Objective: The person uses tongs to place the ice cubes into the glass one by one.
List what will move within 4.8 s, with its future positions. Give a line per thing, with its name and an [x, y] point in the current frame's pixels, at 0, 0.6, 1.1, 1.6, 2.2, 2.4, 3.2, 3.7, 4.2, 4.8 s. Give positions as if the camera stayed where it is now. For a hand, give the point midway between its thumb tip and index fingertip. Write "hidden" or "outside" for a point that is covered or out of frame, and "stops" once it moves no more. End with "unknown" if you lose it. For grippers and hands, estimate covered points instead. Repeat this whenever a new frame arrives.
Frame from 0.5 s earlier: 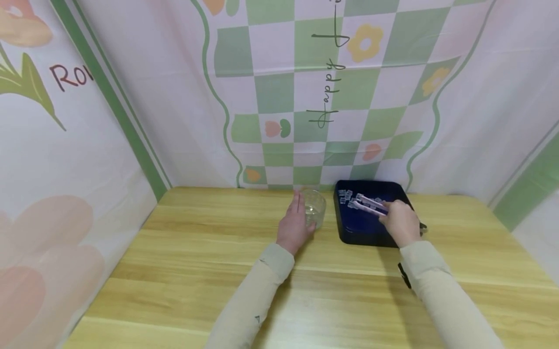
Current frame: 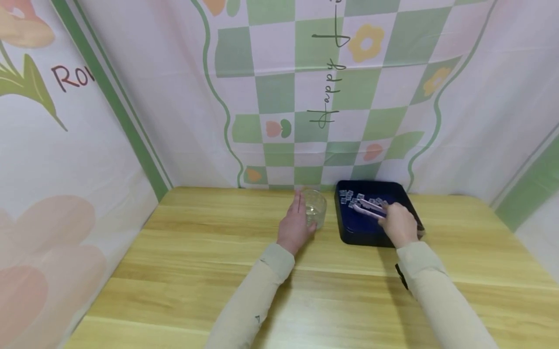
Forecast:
pink-tipped metal tongs: [375, 210] [375, 212] [376, 212] [377, 212] [380, 206] [381, 204] [371, 190] [350, 194] [341, 202] [340, 205]
clear ice cube: [358, 207] [357, 208] [357, 208] [358, 208] [359, 199] [358, 196] [346, 181] [325, 185] [318, 196] [317, 199]
right hand: [394, 216] [391, 216] [391, 218] [392, 216] [396, 210] [397, 208] [388, 194] [368, 197] [359, 205] [357, 207]

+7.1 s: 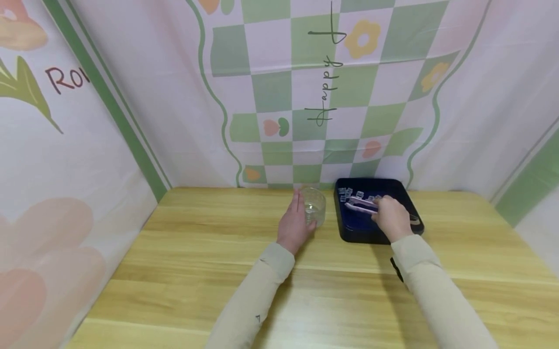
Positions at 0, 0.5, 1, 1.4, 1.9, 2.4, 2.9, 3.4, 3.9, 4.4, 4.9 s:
pink-tipped metal tongs: [367, 206] [367, 206] [367, 207] [367, 209] [370, 207] [373, 201] [368, 194] [346, 197] [339, 203] stops
clear ice cube: [350, 203] [350, 203] [349, 203] [349, 205] [351, 203] [352, 195] [345, 186] [323, 191] [316, 199] [315, 200] hidden
right hand: [385, 209] [384, 210] [384, 210] [383, 213] [386, 210] [392, 204] [386, 198] [364, 199] [356, 205] stops

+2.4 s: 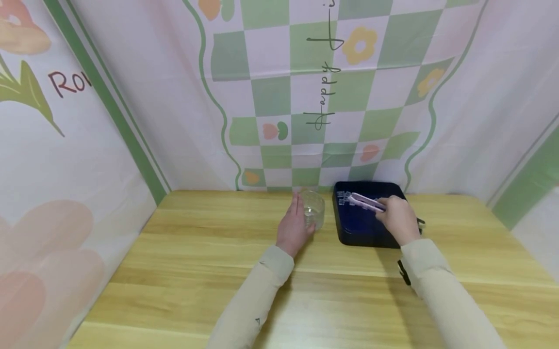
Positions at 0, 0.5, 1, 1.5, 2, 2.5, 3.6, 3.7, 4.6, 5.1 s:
pink-tipped metal tongs: [371, 204] [366, 197] [344, 200] [337, 205] [336, 206] [338, 205] [379, 196] [381, 199] [387, 209] [386, 210]
clear ice cube: [350, 198] [344, 189] [321, 194] [314, 202] [314, 203] hidden hidden hidden hidden hidden
right hand: [390, 206] [383, 201] [362, 202] [354, 207] [353, 208] [354, 206] [395, 201] [398, 203] [405, 215] [404, 215]

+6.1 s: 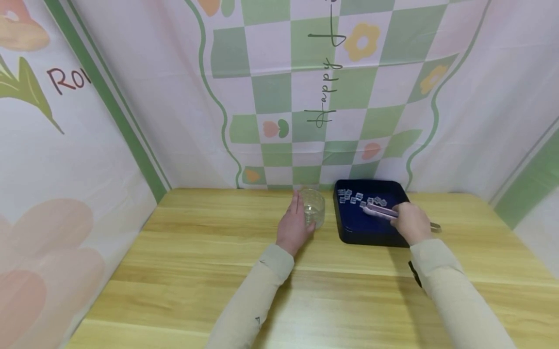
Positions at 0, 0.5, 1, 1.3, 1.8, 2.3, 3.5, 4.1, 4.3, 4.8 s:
pink-tipped metal tongs: [385, 212] [386, 212] [386, 209] [387, 204] [368, 196] [348, 197] [338, 203] [343, 198] [351, 195] [378, 198]
clear ice cube: [367, 208] [368, 208] [367, 204] [367, 197] [344, 188] [325, 191] [317, 200] hidden hidden hidden
right hand: [404, 217] [404, 217] [405, 215] [404, 208] [387, 198] [366, 199] [355, 206] [362, 201] [369, 199] [395, 202]

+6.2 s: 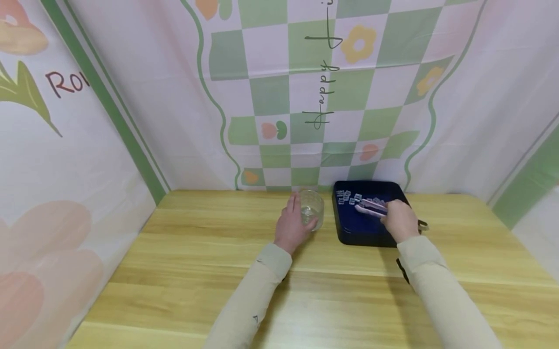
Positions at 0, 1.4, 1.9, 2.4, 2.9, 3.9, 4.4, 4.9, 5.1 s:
pink-tipped metal tongs: [376, 208] [379, 211] [383, 207] [379, 198] [358, 194] [334, 204] stops
clear ice cube: [360, 206] [361, 207] [364, 202] [357, 191] [335, 187] [313, 199] [313, 202] hidden hidden
right hand: [395, 214] [396, 217] [400, 212] [396, 203] [375, 197] [352, 208] stops

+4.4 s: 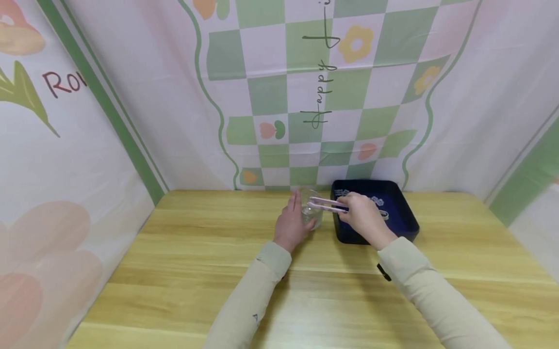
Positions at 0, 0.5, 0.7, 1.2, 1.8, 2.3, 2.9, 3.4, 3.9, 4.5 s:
pink-tipped metal tongs: [333, 206] [334, 204] [334, 204] [341, 197] [362, 189] [369, 194] [375, 197] [374, 200] [369, 201] [369, 203]
right hand: [350, 208] [351, 208] [352, 207] [359, 200] [379, 195] [387, 198] [394, 205] [393, 208] [389, 208] [386, 207]

